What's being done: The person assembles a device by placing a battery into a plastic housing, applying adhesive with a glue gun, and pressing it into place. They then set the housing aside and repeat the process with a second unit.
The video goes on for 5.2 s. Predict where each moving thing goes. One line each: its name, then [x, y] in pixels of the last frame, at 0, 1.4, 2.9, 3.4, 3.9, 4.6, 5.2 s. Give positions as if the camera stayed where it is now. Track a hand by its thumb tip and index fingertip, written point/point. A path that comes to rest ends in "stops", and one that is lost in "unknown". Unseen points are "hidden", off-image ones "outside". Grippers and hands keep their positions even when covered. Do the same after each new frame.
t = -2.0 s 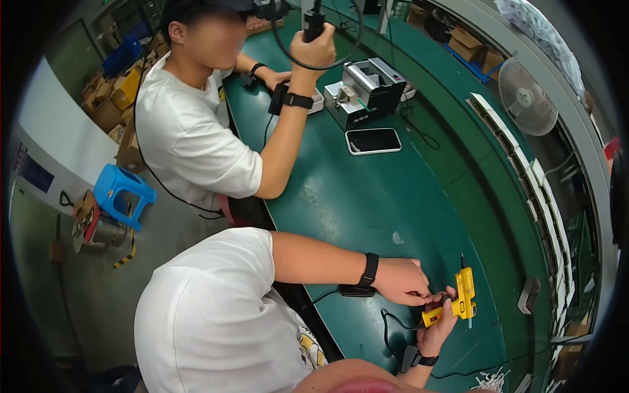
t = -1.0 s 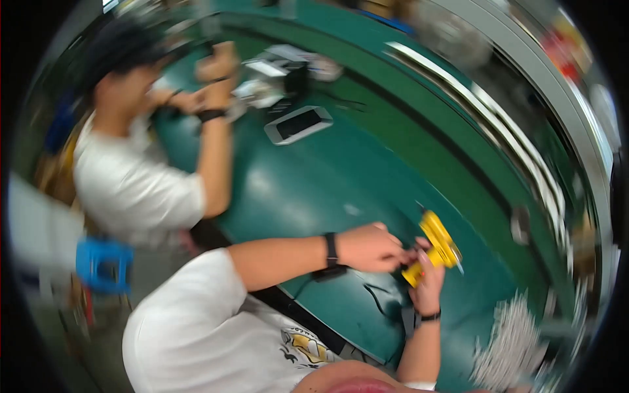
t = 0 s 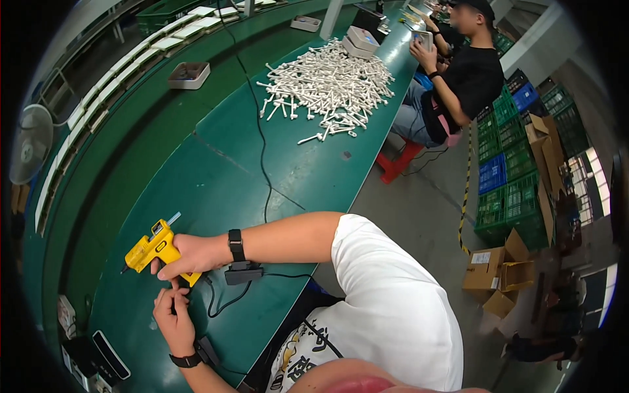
yellow hot glue gun: [153, 247] [155, 248] [162, 228] [166, 224] [163, 230] [160, 216] [158, 221]
left hand: [178, 293]/[184, 298] [176, 292]/[182, 297] [188, 277]/[191, 279] [188, 276]/[190, 277] [190, 278]/[191, 278] [184, 269]/[189, 268] [182, 280]/[185, 279]
right hand: [164, 277]/[159, 270] [164, 276]/[158, 270] [175, 240]/[167, 242] [177, 241]/[170, 240] [176, 248]/[168, 245] [170, 228]/[163, 231] [168, 230]/[161, 236]

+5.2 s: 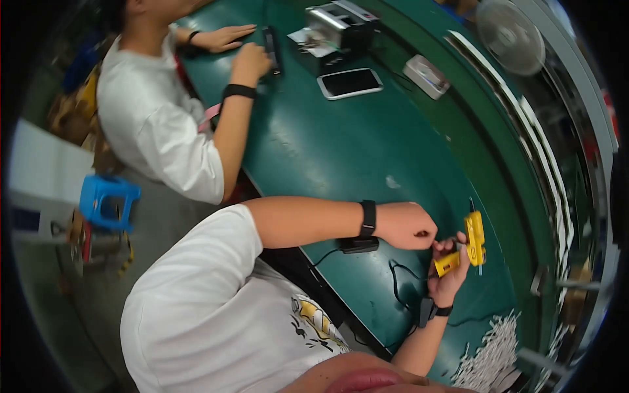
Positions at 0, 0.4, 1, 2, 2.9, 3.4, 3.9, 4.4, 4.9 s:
yellow hot glue gun: [474, 241] [472, 246] [471, 247] [476, 241] [434, 293] [417, 288] [393, 255] [412, 282] [410, 283]
white plastic housing with electronics: [427, 77] [427, 77] [445, 110] [373, 227] [366, 239] stops
blue cylindrical battery: hidden hidden [446, 111] [387, 232] [380, 225] [389, 221] [385, 204] [387, 219] [387, 233]
left hand: [427, 245]/[423, 244] [432, 114]/[430, 94] [436, 115]/[435, 107] [359, 214]/[370, 186] [358, 229]/[363, 211] [369, 223]/[361, 213] [363, 212]/[358, 205] [368, 224]/[361, 217] [372, 233]/[379, 226]
right hand: [465, 248]/[460, 234] [463, 253]/[458, 239] [461, 253]/[456, 239] [468, 244]/[462, 230] [413, 302]/[414, 290] [402, 295]/[402, 287] [370, 264]/[379, 267] [389, 286]/[395, 289] [390, 286]/[396, 289]

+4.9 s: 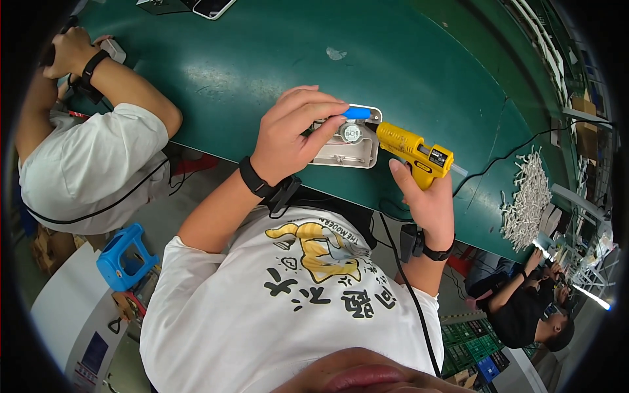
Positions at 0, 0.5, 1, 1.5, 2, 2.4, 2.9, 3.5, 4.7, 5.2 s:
yellow hot glue gun: [413, 150] [414, 141] [416, 149] [413, 154] [380, 140] [376, 128] [453, 169] [467, 150] hidden [471, 85]
white plastic housing with electronics: [341, 136] [341, 134] [340, 135] [339, 136] [337, 138] [335, 134] [388, 54] [454, 7] stops
blue cylindrical battery: [351, 113] [352, 119] [347, 118] [342, 118] [340, 119] [331, 113] [390, 32] outside stops
left hand: [338, 119]/[340, 107] [332, 111]/[334, 99] [332, 113]/[337, 103] [328, 113]/[337, 102] [310, 123]/[340, 102] [307, 117]/[336, 95] [337, 42]/[344, 28] [387, 61]/[391, 54] [399, 43]/[394, 47] [396, 56]/[379, 65]
right hand: [393, 164]/[402, 163] [393, 159]/[401, 157] [396, 164]/[404, 161] [392, 172]/[402, 168] [362, 166]/[374, 159] [359, 157]/[370, 145] [438, 177]/[436, 172] [457, 165]/[447, 156] [474, 100]/[458, 89] [482, 108]/[460, 91]

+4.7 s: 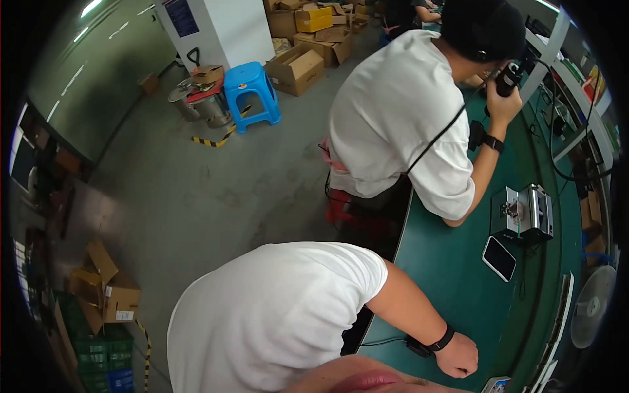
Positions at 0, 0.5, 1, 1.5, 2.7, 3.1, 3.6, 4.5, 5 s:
left hand: [460, 375]/[456, 373] [453, 377]/[444, 369] [439, 376]/[434, 366] [439, 374]/[439, 367] [449, 379]/[444, 368] [445, 379]/[441, 371] [449, 374]/[446, 367] [450, 377]/[448, 370] [455, 371]/[451, 365]

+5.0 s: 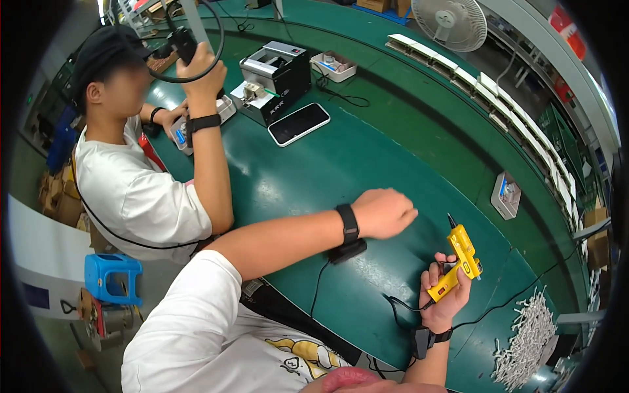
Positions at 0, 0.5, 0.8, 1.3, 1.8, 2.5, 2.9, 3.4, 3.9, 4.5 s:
yellow hot glue gun: [463, 253] [462, 251] [461, 250] [459, 250] [473, 260] [474, 247] [472, 245] [450, 236] [405, 295] [400, 302]
white plastic housing with electronics: [333, 66] [340, 69] [346, 71] [385, 93] [414, 227] [348, 287] stops
blue cylindrical battery: [328, 67] [338, 70] [339, 71] [385, 88] [419, 231] [330, 312] [336, 297] [339, 259] [355, 248] [353, 257]
left hand: [410, 210]/[401, 212] [357, 97]/[351, 78] [353, 93]/[353, 74] [382, 111]/[377, 97] [392, 239]/[389, 221] [358, 258]/[347, 251] [354, 256]/[348, 249] [331, 260]/[328, 259] [335, 261]/[328, 256] [341, 267]/[335, 263]
right hand: [464, 267]/[454, 258] [459, 264]/[450, 254] [456, 263]/[447, 254] [453, 263]/[445, 255] [469, 264]/[460, 255] [479, 259]/[467, 239] [476, 256]/[465, 236] [451, 255]/[440, 243] [397, 312]/[399, 304] [379, 318]/[385, 314]

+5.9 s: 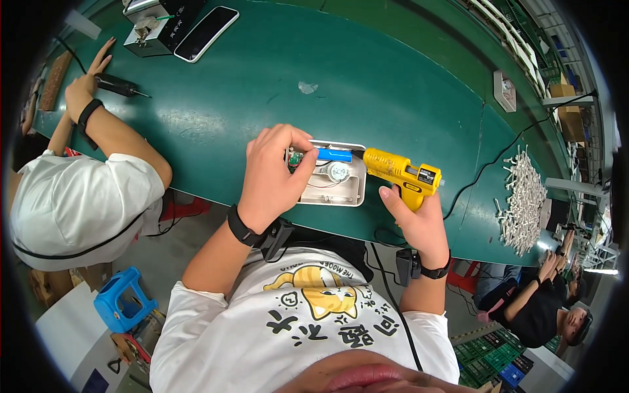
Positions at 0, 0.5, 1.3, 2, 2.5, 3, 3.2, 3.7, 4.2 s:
yellow hot glue gun: [402, 173] [403, 186] [371, 177] [451, 155] [458, 106] [446, 110] [443, 110] stops
white plastic housing with electronics: [329, 174] [329, 173] [321, 176] [298, 188] [364, 30] [386, 10] stops
blue cylindrical battery: [332, 154] [331, 157] [303, 157] [264, 189] [348, 19] [376, 5] stops
left hand: [311, 152]/[309, 145] [312, 152]/[319, 139] [300, 166]/[320, 142] [317, 180]/[313, 127] [348, 76]/[349, 27] [371, 108]/[373, 103] [377, 118]/[371, 115] [367, 122]/[355, 122] [379, 148]/[373, 141]
right hand: [382, 194]/[390, 185] [382, 208]/[391, 198] [353, 209]/[364, 198] [434, 161]/[426, 158] [450, 113]/[440, 105] [445, 125]/[428, 115] [444, 124]/[425, 113] [441, 123]/[422, 113] [437, 125]/[421, 114]

